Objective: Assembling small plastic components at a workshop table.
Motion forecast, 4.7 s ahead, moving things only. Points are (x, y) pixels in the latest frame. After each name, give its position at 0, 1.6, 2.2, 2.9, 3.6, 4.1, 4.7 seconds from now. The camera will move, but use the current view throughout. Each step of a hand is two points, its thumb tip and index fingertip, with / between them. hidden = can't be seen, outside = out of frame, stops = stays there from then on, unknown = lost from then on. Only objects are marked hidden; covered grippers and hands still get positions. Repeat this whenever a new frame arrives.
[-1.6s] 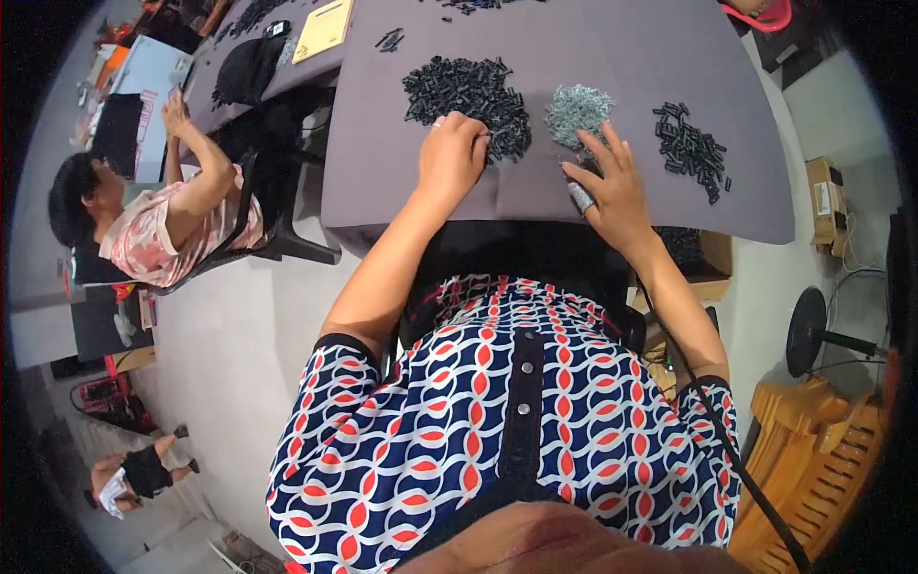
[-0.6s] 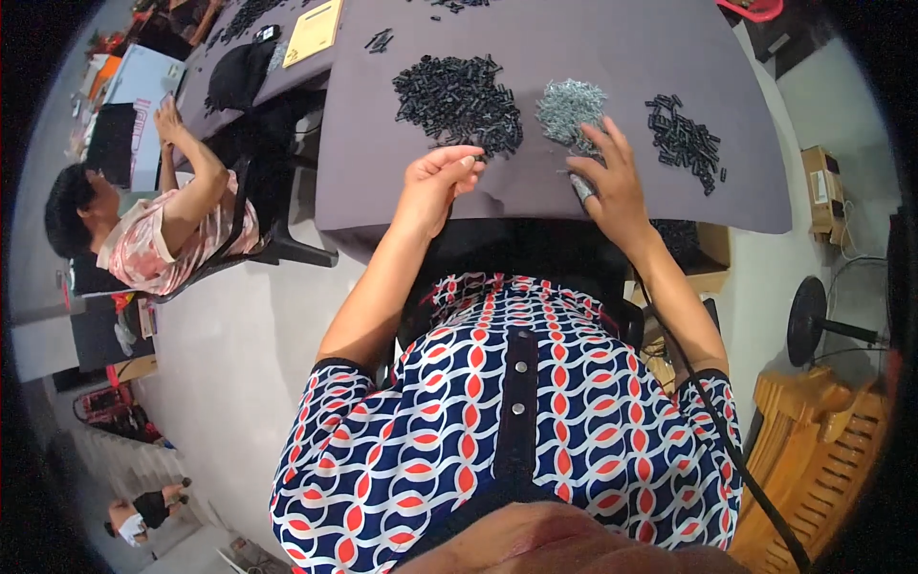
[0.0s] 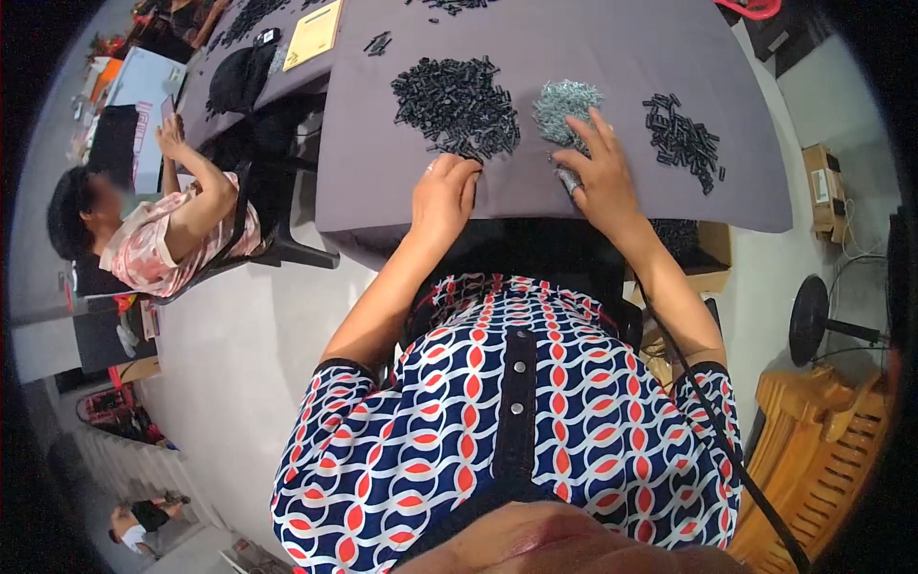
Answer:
small black plastic tube: hidden hidden (499, 159) (518, 186) (517, 188) (521, 185) (520, 181)
small grey pin: hidden hidden (533, 155) (522, 183) (522, 188) hidden hidden
left hand: (474, 175)/(476, 168) (452, 114)/(448, 106) (490, 159)/(498, 151) (511, 184)/(516, 175) (508, 182)/(511, 178) (508, 183)/(515, 181) (514, 188)/(519, 178)
right hand: (577, 179)/(566, 164) (566, 178)/(556, 160) (549, 167)/(542, 152) (535, 194)/(525, 185) (541, 199)/(521, 184) (545, 192)/(526, 180) (545, 189)/(527, 173)

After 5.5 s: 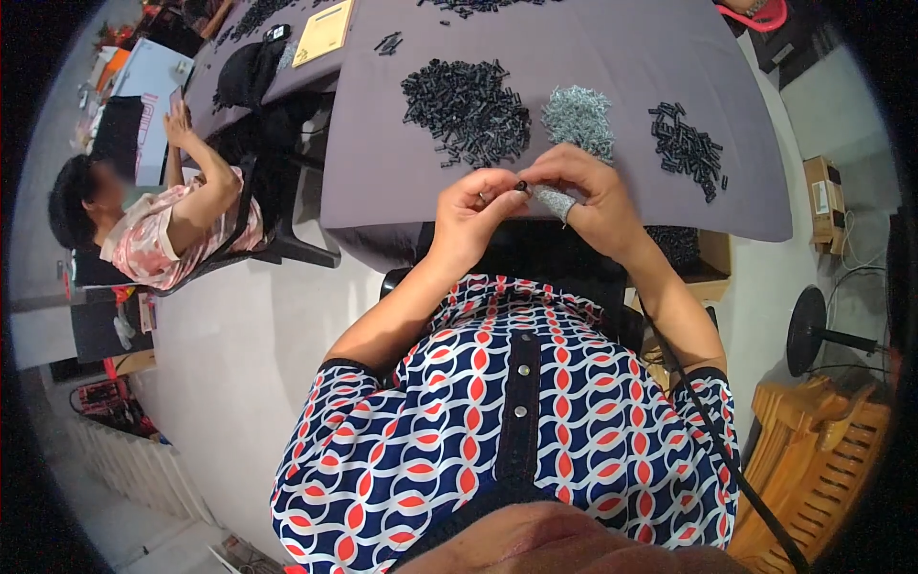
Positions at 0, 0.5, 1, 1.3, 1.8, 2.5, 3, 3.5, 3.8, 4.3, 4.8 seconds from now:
small black plastic tube: (521, 185) (517, 184) (513, 184) (513, 192) (512, 190) (516, 188) (525, 209) (503, 199) (490, 193) (470, 184) (462, 189)
left hand: (517, 195)/(519, 184) (517, 193)/(526, 174) (511, 190)/(512, 183) (508, 195)/(512, 190) (506, 193)/(510, 189) (510, 194)/(514, 189) (520, 212)/(526, 205) (533, 258)/(544, 254) (529, 262)/(540, 258) (463, 190)/(470, 184) (456, 195)/(462, 188)
right hand: (548, 194)/(528, 177) (540, 179)/(522, 175) (547, 181)/(530, 170) (558, 144)/(542, 138) (569, 157)/(562, 145) (531, 188)/(524, 179) (534, 210)/(535, 202) (543, 260)/(545, 239) (539, 263)/(539, 243) (534, 159)/(525, 145) (509, 162)/(490, 148)

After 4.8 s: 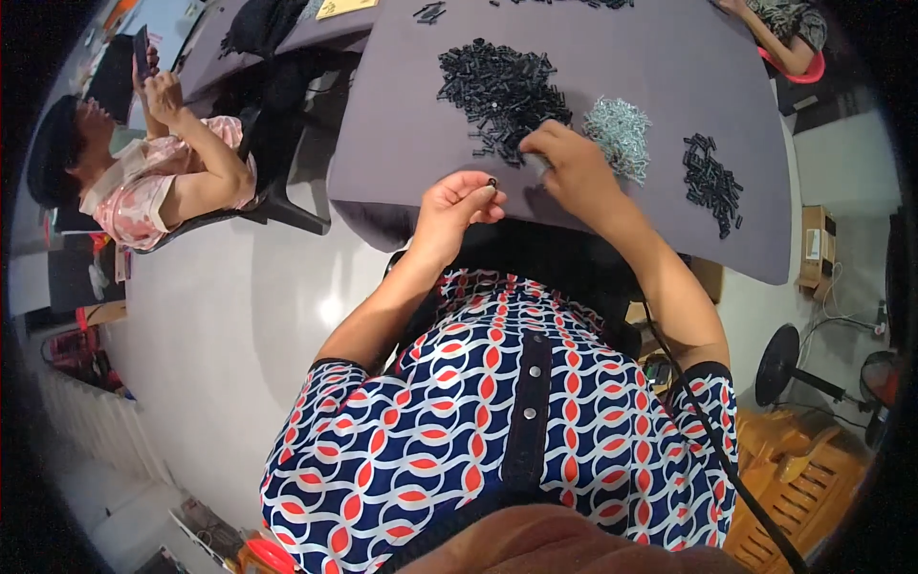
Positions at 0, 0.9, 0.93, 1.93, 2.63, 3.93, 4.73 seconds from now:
small black plastic tube: (492, 182) (510, 177) (514, 177) (543, 191) (542, 190) hidden (554, 205)
left hand: (485, 188)/(492, 181) (503, 184)/(507, 177) (507, 185)/(511, 177) (533, 197)/(537, 192) (534, 193)/(539, 194) (542, 200)/(547, 195) (538, 199)/(550, 203)
right hand: (546, 164)/(530, 146) (530, 181)/(530, 170) (531, 183)/(532, 172) (554, 191)/(551, 185) (557, 196)/(548, 187) (556, 197)/(549, 191) (555, 218)/(565, 200)

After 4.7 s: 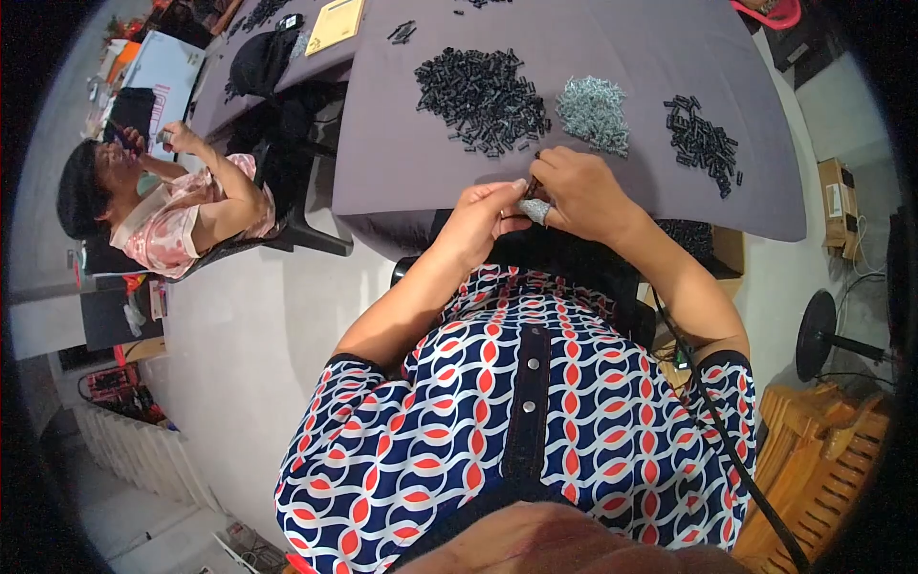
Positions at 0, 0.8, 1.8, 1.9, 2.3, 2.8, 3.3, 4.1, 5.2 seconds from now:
small black plastic tube: (531, 187) hidden (653, 114) stops
left hand: (518, 184)/(532, 187) (512, 177)/(515, 169) (498, 166)/(498, 158) (487, 153)/(489, 141) (429, 99)/(424, 87) (435, 127)/(433, 116) (455, 108)/(445, 99) (414, 129)/(412, 113) (410, 148)/(409, 137)
right hand: (538, 200)/(543, 181) (622, 160)/(628, 134) (600, 189)/(595, 169) (594, 187)/(590, 168) (585, 179)/(580, 163) stops

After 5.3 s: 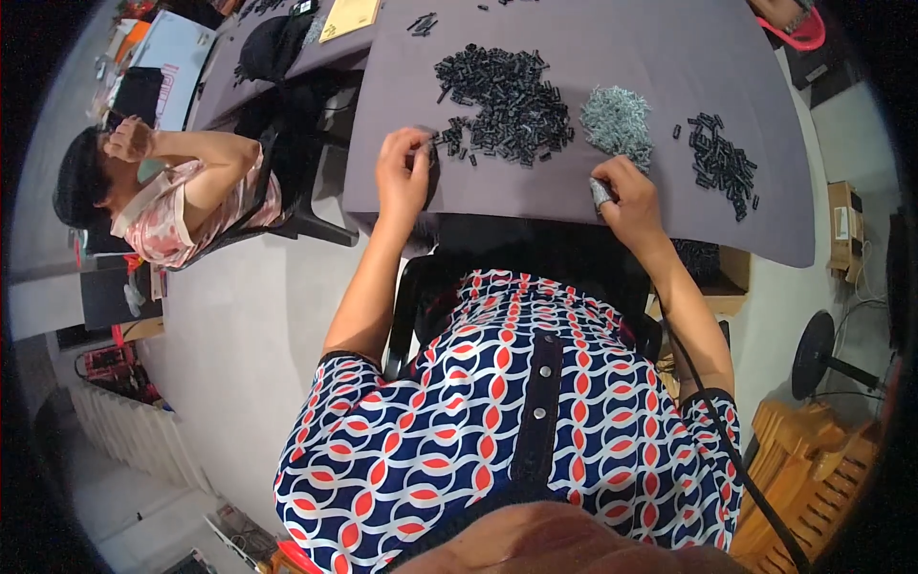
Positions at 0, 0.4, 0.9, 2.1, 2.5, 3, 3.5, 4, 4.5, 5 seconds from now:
small black plastic tube: hidden hidden (523, 184) (555, 191) (556, 193) (545, 186) (558, 201) (557, 207) (524, 191) (539, 197)
small grey pin: hidden hidden (587, 172) (558, 201) (560, 195) (569, 193) hidden hidden hidden hidden
left hand: (427, 149)/(426, 139) (452, 156)/(446, 146) (514, 187)/(523, 183) (550, 194)/(553, 185) (553, 199)/(555, 191) (551, 196)/(548, 180) (556, 212)/(554, 197) (550, 214)/(558, 210) (521, 198)/(526, 194) (535, 204)/(539, 199)
right hand: (605, 195)/(601, 176) (605, 196)/(601, 176) (600, 179)/(599, 170) (564, 212)/(559, 203) (569, 204)/(565, 195) (578, 201)/(574, 192) (577, 209)/(569, 198) (570, 215)/(563, 204) (557, 164)/(545, 152) (560, 199)/(552, 189)

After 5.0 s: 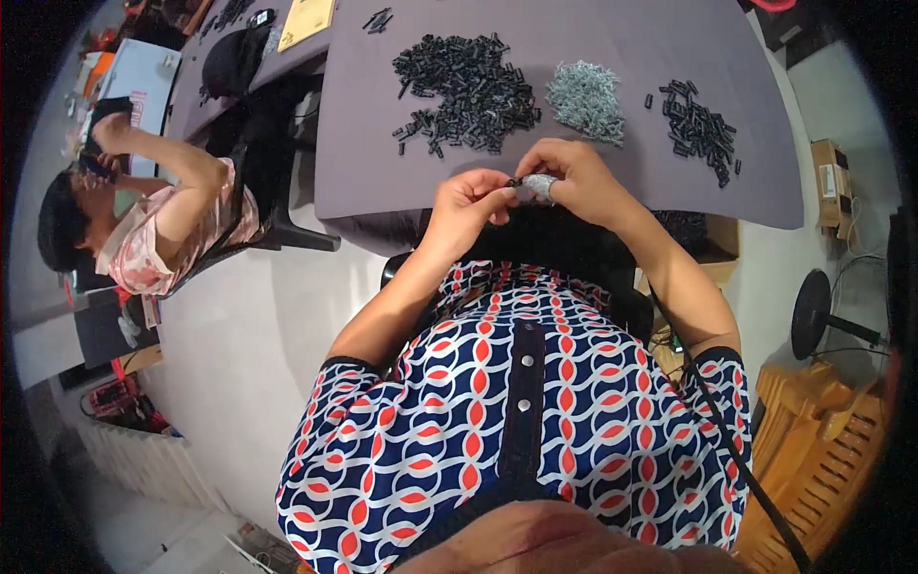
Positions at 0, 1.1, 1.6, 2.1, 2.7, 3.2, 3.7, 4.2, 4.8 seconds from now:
small black plastic tube: (512, 182) (532, 195) (527, 213) (525, 184) (528, 202) (536, 183) (536, 192) (541, 202) hidden
left hand: (509, 190)/(513, 184) (528, 198)/(535, 196) (519, 202)/(530, 209) (512, 190)/(521, 187) (523, 203)/(532, 204) (530, 198)/(536, 190) (526, 191)/(534, 191) (527, 194)/(539, 196) (531, 205)/(538, 201)
right hand: (534, 182)/(524, 172) (550, 198)/(545, 191) (556, 206)/(537, 197) (549, 178)/(529, 155) (536, 200)/(543, 196) (540, 201)/(544, 181) (540, 207)/(546, 187) (539, 211)/(542, 189) (541, 193)/(547, 188)

